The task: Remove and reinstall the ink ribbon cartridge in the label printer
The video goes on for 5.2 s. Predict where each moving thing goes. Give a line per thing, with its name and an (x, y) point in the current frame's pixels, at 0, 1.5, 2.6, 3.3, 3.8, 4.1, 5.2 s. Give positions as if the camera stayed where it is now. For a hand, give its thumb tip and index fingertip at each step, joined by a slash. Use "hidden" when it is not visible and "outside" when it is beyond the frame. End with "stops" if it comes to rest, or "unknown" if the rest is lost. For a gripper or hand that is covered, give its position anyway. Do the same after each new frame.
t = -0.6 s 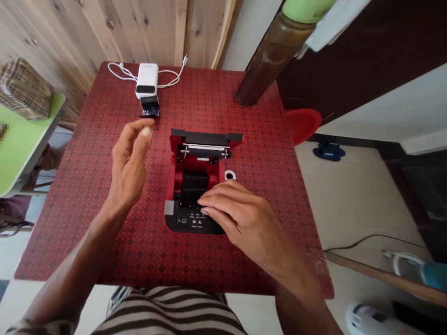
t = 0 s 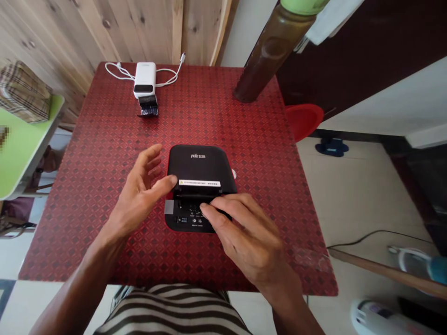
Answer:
black ink ribbon roll with white core: hidden hidden (189, 180) (206, 190) (232, 207) (229, 208) (233, 214)
black ink ribbon roll with white core: (234, 174) (234, 174) (234, 174) (234, 174) (234, 174) (234, 174) (282, 205)
left hand: (177, 175)/(164, 148) (171, 200)/(168, 173) (160, 202)/(166, 173) (159, 200)/(166, 174) (159, 199)/(165, 173) (158, 199)/(165, 174) (164, 201)/(166, 175)
right hand: (214, 210)/(202, 208) (214, 232)/(234, 204) (192, 176)/(190, 180) (210, 192)/(203, 186) (230, 214)/(223, 201) (231, 218)/(221, 199) (255, 217)/(251, 197)

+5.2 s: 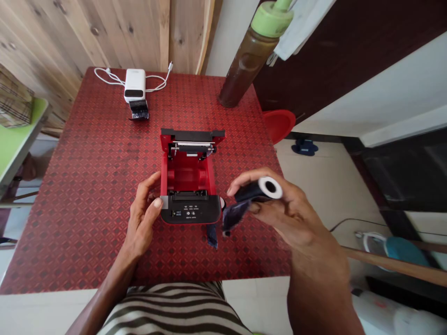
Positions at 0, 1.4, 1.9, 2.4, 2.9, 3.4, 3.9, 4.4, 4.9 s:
black ink ribbon roll with white core: (260, 190) (183, 177) (182, 178) (185, 178) (186, 182) hidden hidden hidden hidden
left hand: (159, 198)/(160, 174) (160, 196)/(162, 175) (154, 192)/(162, 175) (143, 150)/(152, 144) (170, 134)/(168, 146) (170, 182)/(162, 163) (171, 183)/(165, 164) (166, 199)/(161, 175) (168, 197)/(163, 175)
right hand: (240, 203)/(236, 187) (187, 177)/(178, 182) (187, 186)/(179, 194) (187, 186)/(191, 202) (200, 200)/(191, 201) (200, 208)/(191, 192) (205, 209)/(204, 185) (218, 219)/(225, 196) (217, 218)/(227, 195)

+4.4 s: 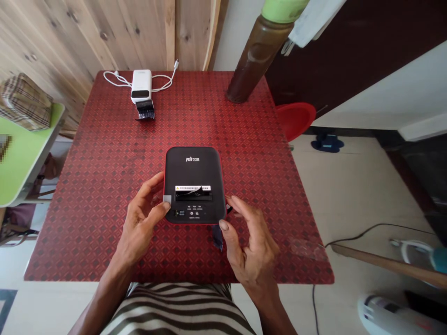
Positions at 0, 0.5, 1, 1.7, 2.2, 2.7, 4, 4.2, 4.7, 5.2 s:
black ink ribbon roll with white core: hidden (228, 207) (228, 207) hidden hidden hidden (226, 202) (238, 203) (191, 180) (187, 177)
black ink ribbon roll with white core: hidden hidden (192, 173) (187, 177) (188, 176) (212, 171) (228, 168) stops
left hand: (170, 199)/(164, 174) (171, 196)/(167, 174) (167, 199)/(166, 175) (146, 195)/(165, 179) (149, 193)/(164, 179) stops
right hand: (223, 220)/(229, 196) (221, 219)/(232, 195) (235, 199)/(228, 184) (190, 179)/(182, 179) (188, 177)/(182, 174) (209, 175)/(205, 165) (223, 209)/(218, 200) (233, 209)/(232, 199) (197, 183)/(188, 185) (195, 174)/(189, 181)

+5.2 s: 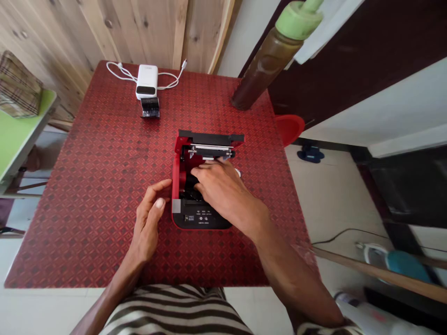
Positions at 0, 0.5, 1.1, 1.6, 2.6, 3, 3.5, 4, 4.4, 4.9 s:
black ink ribbon roll with white core: (193, 181) (196, 179) (200, 183) hidden hidden hidden hidden (207, 178) (207, 178) (199, 172)
left hand: (160, 197)/(171, 183) (161, 198)/(171, 183) (153, 142)/(166, 138) (188, 176)/(176, 155) (188, 185)/(178, 164) (172, 200)/(170, 177) (180, 198)/(174, 178) (179, 198)/(174, 177) (164, 193)/(171, 180) (158, 193)/(172, 183)
right hand: (201, 178)/(193, 184) (196, 196)/(190, 189) (207, 197)/(201, 205) (217, 212)/(203, 211) (210, 212)/(206, 206) (230, 227)/(246, 202) (214, 227)/(227, 204) (215, 227)/(226, 204) (234, 186)/(218, 178) (210, 176)/(211, 177)

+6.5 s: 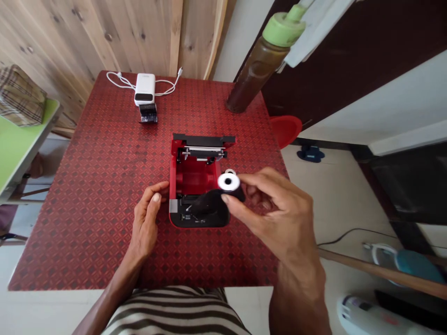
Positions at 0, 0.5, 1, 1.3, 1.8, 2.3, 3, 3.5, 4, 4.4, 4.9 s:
black ink ribbon roll with white core: (230, 185) (237, 211) (230, 216) (231, 220) (230, 225) stops
black ink ribbon roll with white core: (230, 172) (230, 172) (230, 172) (230, 172) (230, 172) (232, 174) (198, 181) (191, 179) (190, 179) (195, 181) (202, 182)
left hand: (157, 193)/(169, 185) (157, 193)/(168, 185) (158, 193)/(167, 185) (158, 193)/(166, 185) (160, 193)/(166, 186) (159, 193)/(167, 185) (164, 193)/(170, 187) (165, 193)/(170, 187) (166, 193)/(170, 188) (163, 189)/(168, 184) (179, 121)/(186, 145)
right hand: (226, 192)/(229, 186) (226, 208)/(233, 210) (223, 218)/(225, 223) (227, 225)/(226, 227) (240, 228)/(227, 204) (224, 178)/(225, 171) (202, 186)/(196, 182) (196, 181)/(191, 183) (203, 177)/(186, 177) (202, 197)/(192, 204) (212, 205)/(197, 207)

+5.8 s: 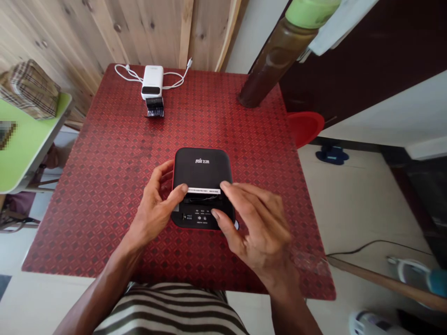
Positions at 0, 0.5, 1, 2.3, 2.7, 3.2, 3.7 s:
black ink ribbon roll with white core: hidden hidden hidden (194, 179) (194, 175) (196, 175) (278, 162)
left hand: (189, 182)/(178, 163) (185, 183)/(177, 166) (178, 198)/(175, 172) (163, 192)/(172, 175) stops
right hand: (217, 207)/(218, 190) (226, 215)/(226, 191) (234, 212)/(237, 193) (199, 176)/(192, 179) (200, 175)/(190, 173) (199, 178)/(192, 180) (272, 160)/(286, 162)

